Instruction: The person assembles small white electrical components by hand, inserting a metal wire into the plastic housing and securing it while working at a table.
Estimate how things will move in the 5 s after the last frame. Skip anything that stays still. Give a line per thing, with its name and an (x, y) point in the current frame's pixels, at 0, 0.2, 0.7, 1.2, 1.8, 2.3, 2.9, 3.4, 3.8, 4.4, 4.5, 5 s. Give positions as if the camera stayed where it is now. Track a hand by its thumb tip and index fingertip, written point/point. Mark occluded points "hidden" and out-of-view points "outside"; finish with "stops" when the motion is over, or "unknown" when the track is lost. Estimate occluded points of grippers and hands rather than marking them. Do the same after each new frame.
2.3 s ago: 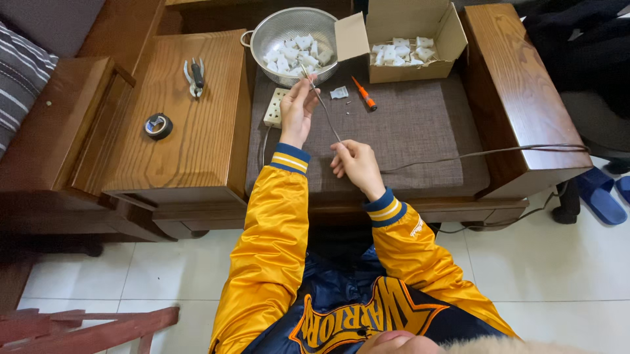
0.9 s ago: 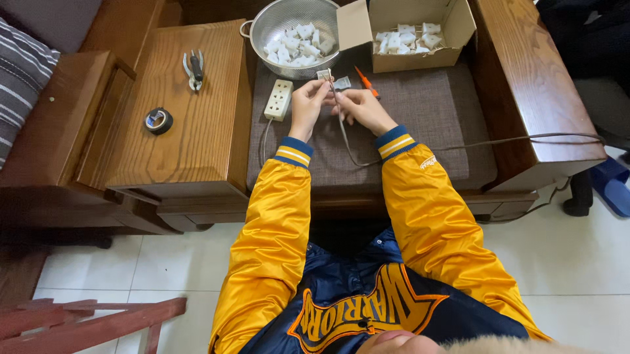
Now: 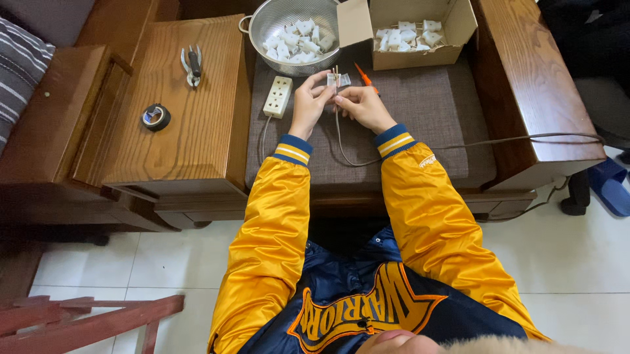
white plug body with metal pins: (333, 81) (333, 83) (333, 83) (338, 89) (338, 89) (337, 89) (336, 100) stops
left hand: (337, 85)/(331, 68) (341, 88)/(331, 68) (338, 87)/(330, 69) (346, 97)/(342, 78) (347, 97)/(341, 77) (345, 93)/(340, 78) (343, 92)/(337, 83) (337, 87)/(337, 81) (338, 89)/(337, 77) (340, 90)/(340, 82) (340, 90)/(339, 81) (340, 89)/(335, 86)
right hand: (334, 98)/(330, 98) (334, 99)/(331, 100) (340, 93)/(340, 99) (343, 87)/(347, 82) (345, 85)/(348, 79) (343, 87)/(345, 83) (339, 93)/(342, 87) stops

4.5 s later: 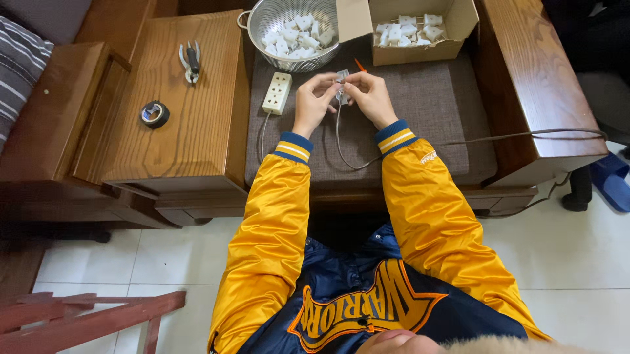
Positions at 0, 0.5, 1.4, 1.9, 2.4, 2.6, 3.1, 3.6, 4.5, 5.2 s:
white plug body with metal pins: (341, 94) (339, 96) (338, 94) (337, 93) (335, 90) (333, 89) (328, 87) (332, 89) (337, 92) (336, 92)
left hand: (341, 83)/(340, 75) (341, 82)/(336, 80) (339, 82)/(338, 80) (337, 79)/(338, 80) (334, 77)/(334, 76) (332, 75)/(332, 73) (326, 71)/(328, 69) (331, 75)/(333, 73) (335, 77)/(338, 80) (335, 79)/(339, 81)
right hand: (341, 83)/(342, 79) (341, 86)/(343, 77) (335, 97)/(338, 94) (336, 96)/(336, 90) (336, 98)/(334, 89) (335, 94)/(330, 82) (336, 96)/(331, 91) (337, 97)/(335, 93) (339, 96)/(340, 97) (340, 95)/(341, 96)

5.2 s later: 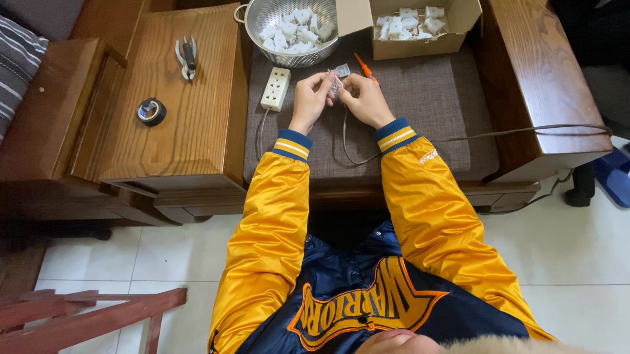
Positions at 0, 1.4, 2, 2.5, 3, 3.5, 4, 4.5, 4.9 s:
right hand: (340, 90)/(340, 91) (342, 80)/(342, 82) stops

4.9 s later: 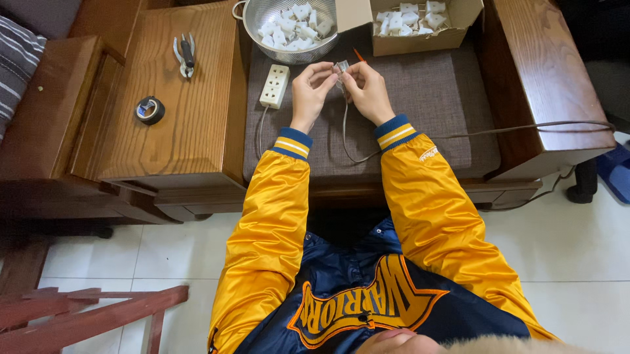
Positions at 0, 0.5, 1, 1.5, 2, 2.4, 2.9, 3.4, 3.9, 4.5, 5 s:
white plug body with metal pins: (342, 78) (341, 79) (342, 83) (341, 85) (343, 85) (341, 85) (341, 85) (341, 83) (340, 87) stops
left hand: (338, 76)/(333, 65) (340, 77)/(336, 63) (341, 78)/(339, 66) (338, 76)/(337, 67) (341, 78)/(340, 69) (340, 76)/(341, 64) (338, 74)/(339, 62) (338, 74)/(339, 63) (339, 75)/(337, 71) (339, 78)/(341, 73) (337, 75)/(339, 78)
right hand: (341, 73)/(345, 78) (344, 76)/(339, 71) (344, 77)/(340, 73) (344, 76)/(338, 73) (343, 78)/(342, 75) (343, 78)/(340, 65) (342, 74)/(337, 62) (342, 75)/(344, 74) (339, 78)/(338, 75) stops

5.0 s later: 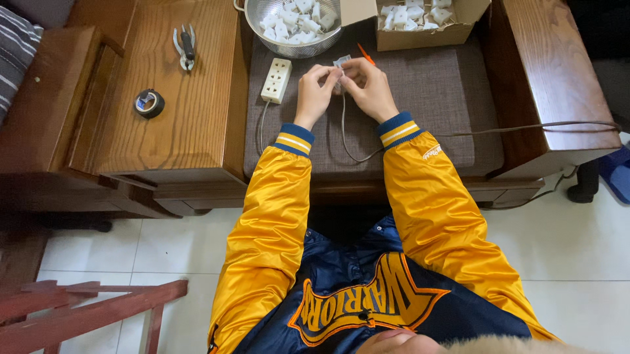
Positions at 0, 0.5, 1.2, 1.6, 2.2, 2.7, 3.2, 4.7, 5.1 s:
brown electrical cord: (465, 134) (465, 134) (464, 133) (464, 133) (464, 134) (463, 134) (466, 134) (463, 103) (464, 103)
white plug body with metal pins: (339, 84) (339, 83) (341, 83) (341, 82) (340, 79) (337, 76) (326, 66) (334, 74) (337, 77)
left hand: (340, 70)/(341, 73) (339, 69)/(340, 72) (341, 71)/(342, 75) (341, 69)/(342, 72) (340, 68)/(343, 70) (336, 66)/(336, 65) (323, 56)/(327, 57) (334, 65)/(338, 64) (338, 68)/(341, 66)
right hand: (341, 78)/(341, 68) (338, 77)/(339, 70) (339, 80)/(339, 69) (340, 80)/(338, 67) (341, 79)/(338, 66) (340, 79)/(338, 65) (342, 100)/(339, 92) (337, 75)/(337, 74) (342, 74)/(340, 77)

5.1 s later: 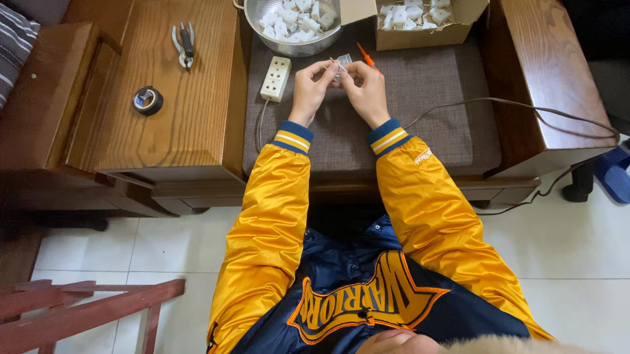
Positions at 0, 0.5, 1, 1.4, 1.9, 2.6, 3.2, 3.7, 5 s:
white plastic plug cover: (344, 60) (344, 60) (344, 60) (344, 60) (344, 60) (340, 63) (352, 54) (348, 71) (346, 79)
right hand: (342, 72)/(340, 75) (341, 73)/(340, 75) (339, 69)/(341, 76) (341, 68)/(344, 77) (343, 68)/(344, 80) (352, 66)/(341, 53) (353, 61)/(354, 51) (349, 73)/(345, 68) (338, 84)/(336, 66)

